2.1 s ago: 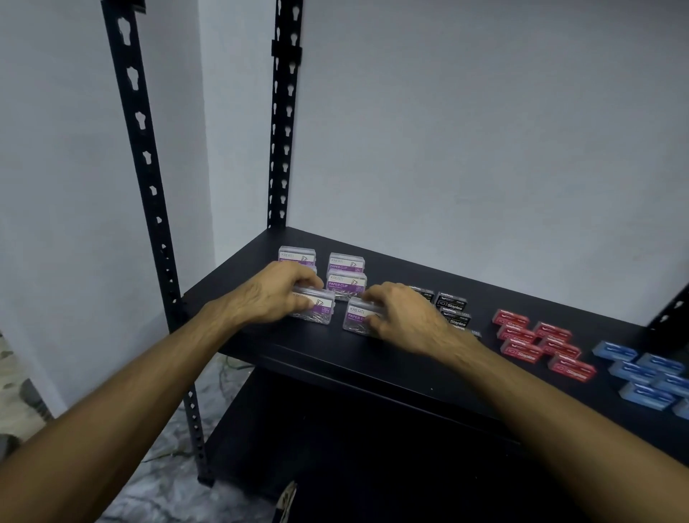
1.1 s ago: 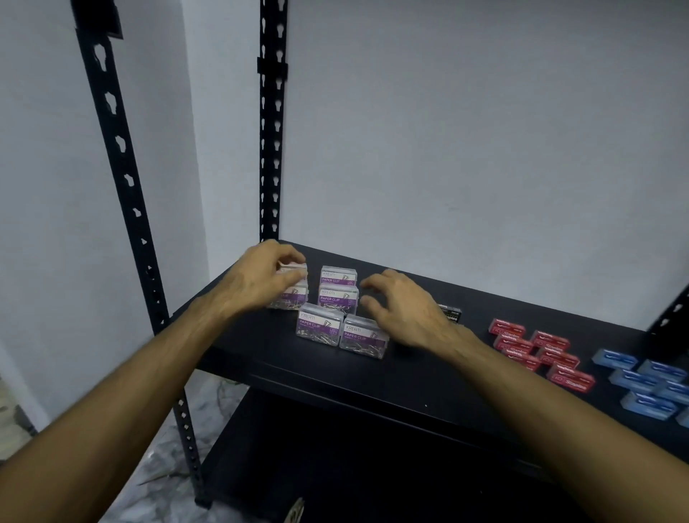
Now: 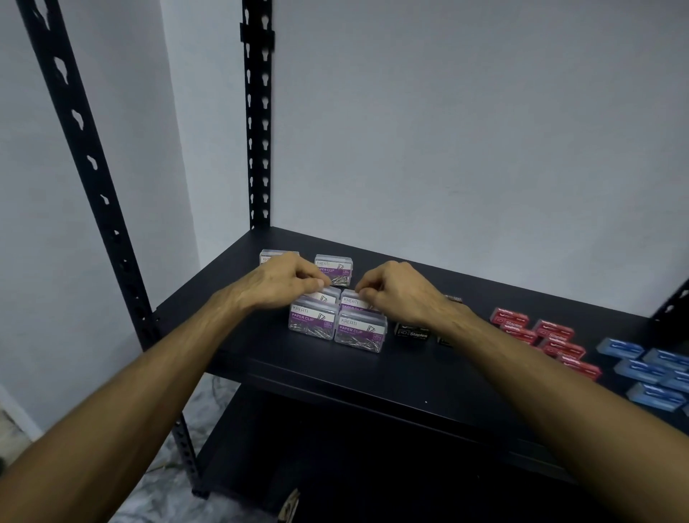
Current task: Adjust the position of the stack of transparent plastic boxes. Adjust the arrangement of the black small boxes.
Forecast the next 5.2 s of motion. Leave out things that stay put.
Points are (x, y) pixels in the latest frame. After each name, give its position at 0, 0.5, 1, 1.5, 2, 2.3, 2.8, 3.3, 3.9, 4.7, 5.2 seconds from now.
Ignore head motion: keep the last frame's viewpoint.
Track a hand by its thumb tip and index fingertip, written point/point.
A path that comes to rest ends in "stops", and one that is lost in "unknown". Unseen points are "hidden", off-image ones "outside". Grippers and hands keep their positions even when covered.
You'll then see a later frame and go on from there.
clear box with purple label: (312, 319) (312, 319) (316, 318) (314, 316) (314, 316) (314, 316) (314, 316) (314, 316) (314, 316) (314, 312) (317, 306)
clear box with purple label: (278, 258) (278, 258) (278, 258) (278, 258) (286, 265) (294, 267) (308, 272) (328, 284) (328, 286) (326, 280) (330, 279)
clear box with purple label: (334, 270) (334, 270) (334, 270) (334, 270) (331, 270) (331, 271) (342, 278) (366, 290) (368, 294) (362, 288) (368, 289)
left hand: (322, 281)/(331, 281) (330, 287)/(333, 274) (317, 324)/(334, 288) (324, 289)/(328, 251) (286, 258)/(293, 249) (292, 259)/(303, 252) (306, 260)/(317, 258) (328, 272)/(341, 273) (339, 294)/(340, 258) (312, 321)/(334, 266) (383, 248)/(383, 236)
right hand: (365, 289)/(353, 295) (353, 295)/(354, 288) (358, 335)/(352, 291) (345, 302)/(351, 270) (341, 252)/(335, 246) (340, 257)/(332, 257) (352, 264)/(342, 265) (380, 279)/(364, 282) (353, 304)/(362, 272) (353, 334)/(354, 284) (412, 274)/(413, 262)

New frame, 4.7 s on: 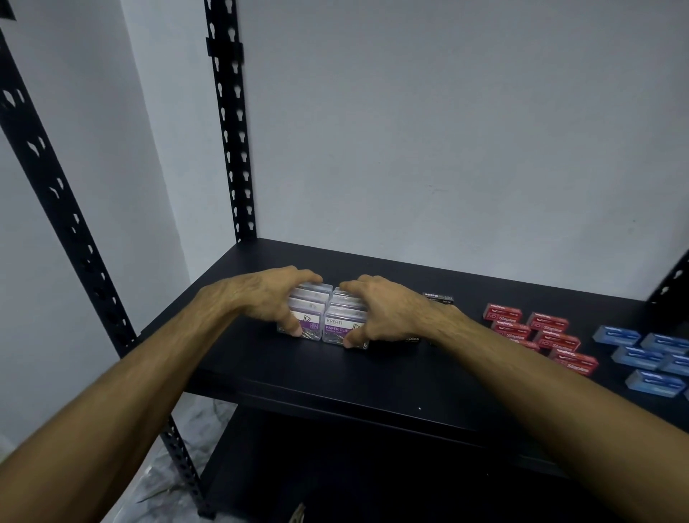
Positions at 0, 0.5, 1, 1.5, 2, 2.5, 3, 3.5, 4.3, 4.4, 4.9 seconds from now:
small black staples box: (403, 334) (403, 334) (406, 332) (412, 341) (419, 348) stops
small black staples box: (446, 340) (446, 340) (448, 339) (450, 347) (449, 353) stops
small black staples box: (400, 316) (400, 316) (400, 316) (400, 316) (400, 316) (400, 316) (401, 315) (407, 321) (414, 335) stops
small black staples box: hidden (440, 320) (440, 320) (440, 320) (440, 320) (440, 320) (438, 320) (439, 325) (449, 341) stops
left hand: (300, 333)/(320, 275) (364, 254)/(364, 241) (414, 328)/(412, 322) (419, 336)/(421, 335) (428, 344)/(432, 338) (422, 305)/(421, 298) (405, 312)/(401, 311) (415, 317)/(424, 312) (426, 327)/(431, 331) (426, 326)/(431, 332) (426, 359)/(430, 326)
right hand: (342, 343)/(342, 291) (397, 278)/(398, 265) (452, 335)/(450, 330) (456, 345)/(456, 349) (455, 349)/(447, 348) (457, 317)/(451, 312) (444, 315)/(445, 324) (447, 319)/(438, 322) (457, 328)/(442, 334) (458, 328)/(442, 334) (447, 363)/(445, 343)

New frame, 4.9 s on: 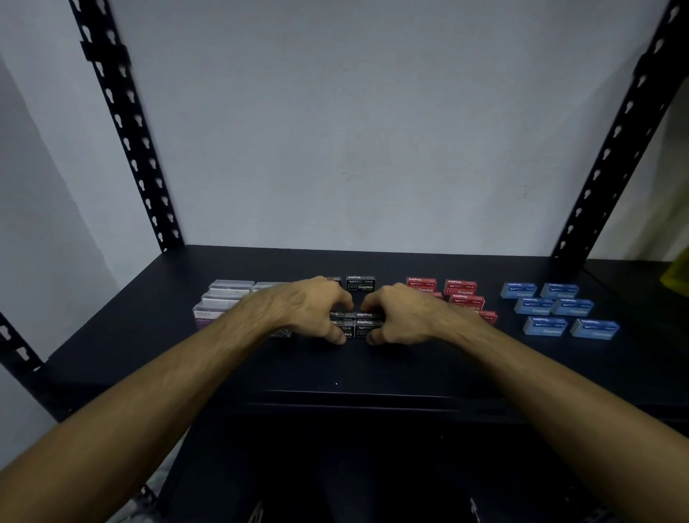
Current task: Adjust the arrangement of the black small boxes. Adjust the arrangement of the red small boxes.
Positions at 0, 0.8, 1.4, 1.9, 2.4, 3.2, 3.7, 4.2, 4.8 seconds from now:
small black staples box: (333, 280) (333, 280) (333, 280) (335, 281) (337, 294) (340, 310) (341, 311) hidden hidden
small black staples box: (361, 284) (361, 284) (361, 284) (354, 282) (364, 295) (368, 311) (369, 311) (369, 311) hidden
left hand: (344, 337)/(351, 306) (345, 330)/(345, 315) (334, 283)/(334, 266) (334, 285)/(336, 282) (345, 284)/(343, 294) (351, 300)/(346, 314) (342, 334)/(349, 311) (354, 315)/(354, 276) (432, 311)/(432, 298)
right hand: (365, 338)/(364, 320) (365, 335)/(365, 322) (365, 280)/(360, 259) (356, 280)/(350, 281) (367, 283)/(359, 296) (366, 301)/(364, 316) (368, 334)/(364, 318) (372, 321)/(370, 286) (477, 313)/(471, 311)

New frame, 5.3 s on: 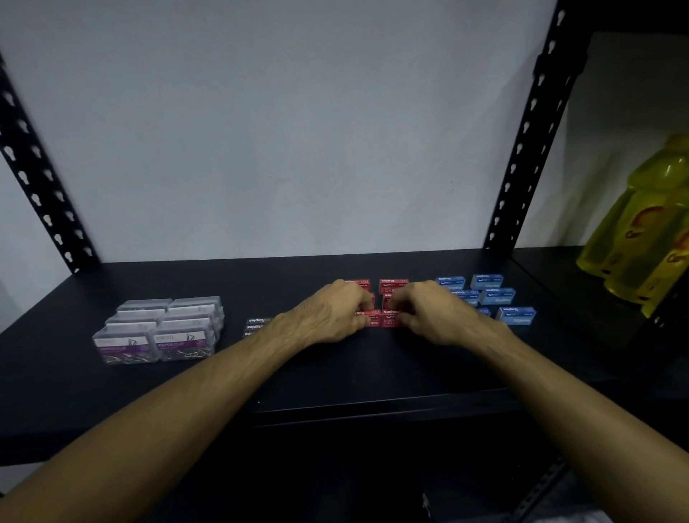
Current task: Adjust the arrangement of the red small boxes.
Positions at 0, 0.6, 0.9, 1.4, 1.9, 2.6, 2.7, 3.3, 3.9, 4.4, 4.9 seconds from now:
small red staples box: (367, 318) (364, 319) (364, 319) (364, 319) (364, 319) (364, 319) (364, 319) (366, 322) (365, 334) stops
small red staples box: (395, 318) (396, 320) (396, 320) (396, 320) (396, 320) (396, 320) (396, 320) (393, 322) (392, 333) stops
small red staples box: (362, 301) (364, 301) (363, 302) (365, 301) (367, 302) (367, 308) (367, 308) (365, 311) (363, 322) stops
small red staples box: (390, 302) (394, 302) (395, 301) (392, 301) (391, 302) (393, 307) (393, 307) (394, 310) (392, 322) stops
left hand: (369, 316)/(368, 316) (367, 296)/(365, 291) (361, 293)/(358, 293) (365, 296)/(365, 297) (366, 297)/(368, 300) (368, 298)/(372, 306) (368, 300)/(373, 307) (370, 324)/(372, 313) (367, 336)/(368, 322) (369, 336)/(368, 321) (361, 279)/(359, 265)
right hand: (397, 315)/(389, 315) (396, 298)/(395, 292) (402, 286)/(395, 286) (394, 288)/(388, 290) (390, 290)/(383, 294) (393, 297)/(382, 307) (394, 298)/(382, 307) (392, 324)/(382, 308) (389, 333)/(379, 320) (389, 335)/(379, 318) (398, 281)/(390, 264)

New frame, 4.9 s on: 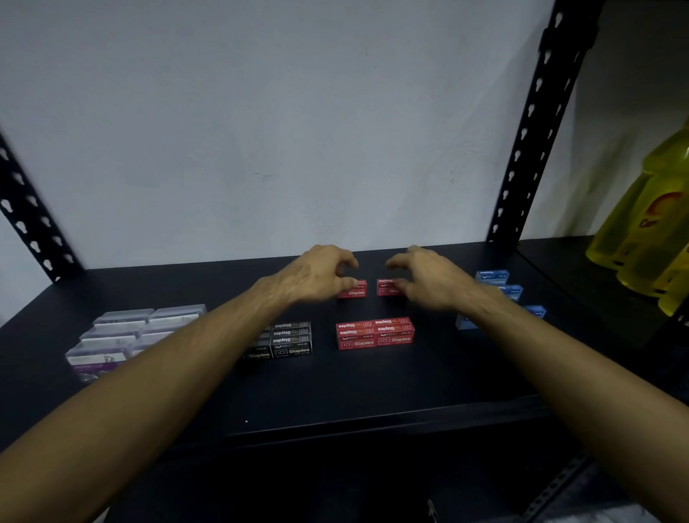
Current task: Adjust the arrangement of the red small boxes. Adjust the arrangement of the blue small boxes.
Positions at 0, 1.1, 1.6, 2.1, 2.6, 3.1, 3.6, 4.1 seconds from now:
small red staples box: (352, 288) (352, 303) (354, 318) stops
small red staples box: (390, 287) (381, 299) (385, 315) (388, 318) (390, 318) stops
left hand: (357, 280)/(355, 265) (360, 288)/(359, 301) (365, 305)/(365, 316) (366, 310)/(364, 320) (370, 337)/(366, 320) (364, 343)/(365, 317) (375, 344)/(376, 297) (429, 296)/(421, 284)
right hand: (397, 281)/(387, 262) (376, 284)/(371, 294) (378, 302)/(375, 314) (379, 307)/(375, 317) (385, 346)/(375, 317) (384, 345)/(374, 316) (386, 343)/(378, 303) (450, 279)/(439, 275)

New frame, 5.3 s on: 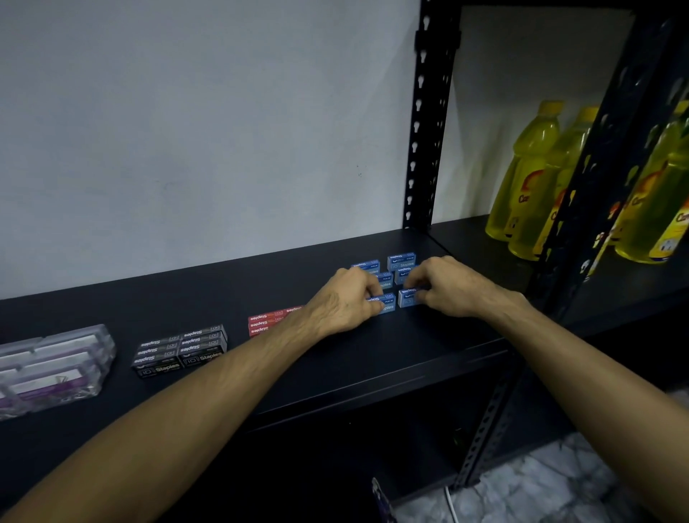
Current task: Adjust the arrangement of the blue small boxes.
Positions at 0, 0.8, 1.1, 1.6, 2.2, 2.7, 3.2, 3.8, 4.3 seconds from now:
small blue staples box: (381, 280) (378, 281) (381, 282) (380, 281) (373, 290) (374, 296) (374, 296) stops
small blue staples box: (404, 276) (406, 275) (406, 275) (404, 277) (400, 286) (400, 291) stops
left hand: (380, 303)/(378, 303) (374, 273)/(369, 270) (380, 275)/(377, 270) (380, 276)/(378, 278) (371, 279)/(373, 288) (371, 288)/(374, 296) (382, 309)/(379, 295) (383, 283)/(373, 280) (369, 268)/(366, 260)
right hand: (411, 293)/(403, 293) (418, 263)/(406, 256) (416, 263)/(402, 261) (409, 264)/(396, 272) (402, 272)/(391, 285) (403, 280)/(393, 292) (402, 309)/(390, 296) (400, 293)/(388, 282) (404, 254)/(390, 251)

